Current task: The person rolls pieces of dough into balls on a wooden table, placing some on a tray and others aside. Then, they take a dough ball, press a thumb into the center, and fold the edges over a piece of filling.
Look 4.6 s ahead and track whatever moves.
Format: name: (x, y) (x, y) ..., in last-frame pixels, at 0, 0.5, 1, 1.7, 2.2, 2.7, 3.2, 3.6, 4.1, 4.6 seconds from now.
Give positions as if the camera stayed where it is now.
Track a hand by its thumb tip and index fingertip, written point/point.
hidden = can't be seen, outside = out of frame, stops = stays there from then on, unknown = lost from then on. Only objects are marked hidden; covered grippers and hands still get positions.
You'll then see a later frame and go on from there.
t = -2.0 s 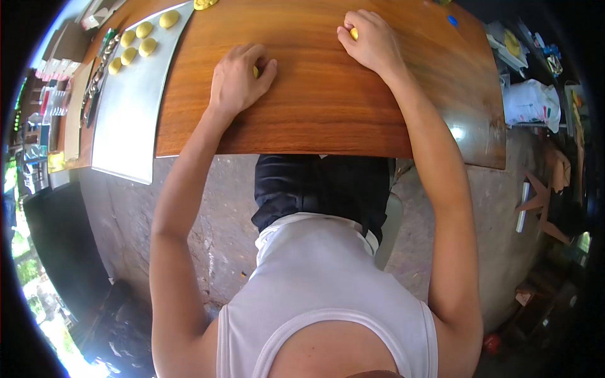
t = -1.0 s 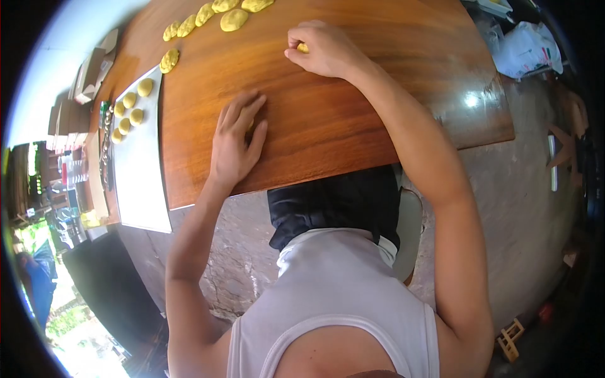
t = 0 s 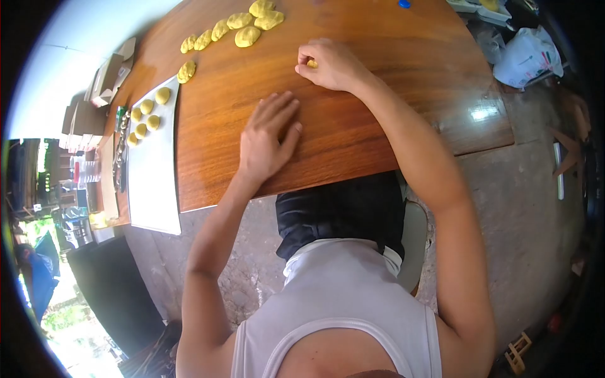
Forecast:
yellow dough ball: (253, 120) (249, 114) (244, 132) (253, 124) (255, 140) (267, 140) (257, 140) (249, 140) (247, 152) (253, 101)
yellow dough ball: (313, 63) (313, 63) (313, 62) (313, 62) (314, 63) (314, 64) (314, 65) (314, 63) (316, 64) (313, 80)
left hand: (292, 121)/(293, 100) (258, 102)/(256, 87) (252, 125)/(248, 105) (264, 116)/(262, 95) (270, 152)/(272, 129) (283, 153)/(283, 126) (282, 120)/(280, 109) (257, 135)/(251, 126) (256, 148)/(246, 140) (265, 95)/(256, 100)
right hand: (298, 67)/(306, 63) (299, 66)/(307, 63) (297, 66)/(304, 62) (298, 66)/(305, 62) (298, 68)/(305, 65) (299, 68)/(307, 65) (301, 69)/(307, 65) (298, 68)/(305, 65) (298, 68)/(306, 65) (303, 86)/(304, 80)

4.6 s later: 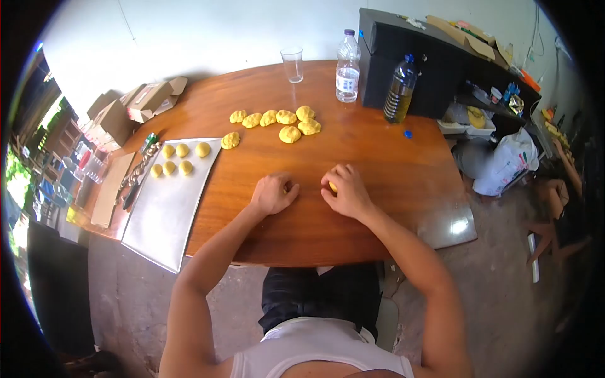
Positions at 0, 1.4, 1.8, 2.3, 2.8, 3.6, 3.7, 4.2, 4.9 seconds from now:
yellow dough ball: (285, 189) (285, 199) stops
yellow dough ball: (334, 186) (331, 206) (330, 215) (330, 214) (332, 214) (326, 208) stops
right hand: (325, 189)/(327, 184) (319, 213)/(322, 207) (318, 218)/(319, 210) (318, 216)/(319, 209) (321, 213)/(324, 209) (314, 214)/(317, 208) (315, 209)/(318, 202) stops

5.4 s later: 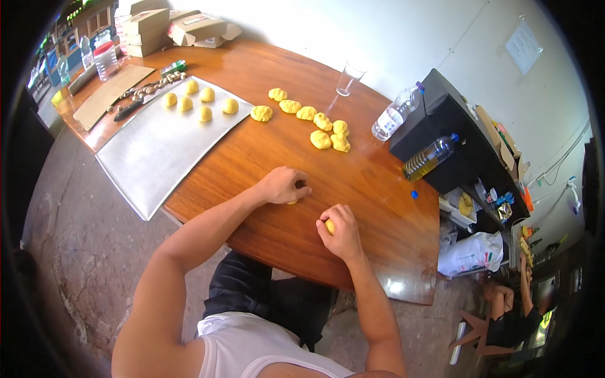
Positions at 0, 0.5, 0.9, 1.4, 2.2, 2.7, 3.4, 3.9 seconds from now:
yellow dough ball: (292, 200) (292, 201) (292, 201) (292, 201) (292, 201) (293, 201) (281, 216) (279, 213)
yellow dough ball: (331, 226) (331, 226) (332, 226) (331, 225) (326, 218) (336, 229) (328, 239) (321, 244)
left hand: (308, 192)/(302, 189) (309, 191)/(302, 189) (308, 192)/(302, 189) (308, 192)/(302, 190) (310, 200)/(317, 186) (297, 205)/(306, 185) (283, 224)/(292, 205) (282, 222)/(288, 203)
right hand: (320, 221)/(325, 219) (320, 221)/(325, 220) (320, 221)/(326, 220) (320, 221)/(326, 220) (316, 214)/(321, 203) (328, 229)/(330, 213) (316, 243)/(320, 224) (306, 253)/(307, 232)

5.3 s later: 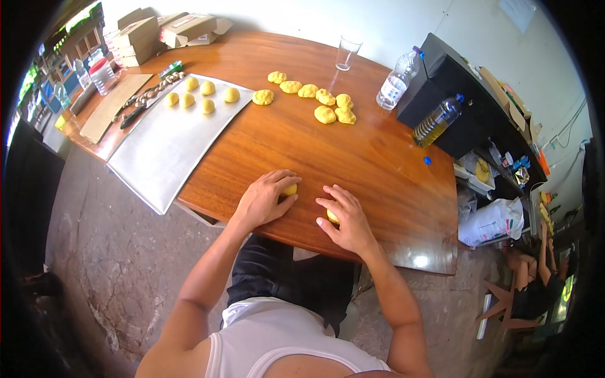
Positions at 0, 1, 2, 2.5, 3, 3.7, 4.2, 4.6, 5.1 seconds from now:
yellow dough ball: (288, 189) hidden (295, 185) (317, 156) (324, 149) stops
yellow dough ball: (334, 215) (331, 190) (332, 185) (338, 182) (343, 179) stops
right hand: (319, 220)/(320, 202) (319, 188)/(318, 172) (316, 184)/(317, 169) (325, 174)/(328, 167) (335, 165)/(340, 164) stops

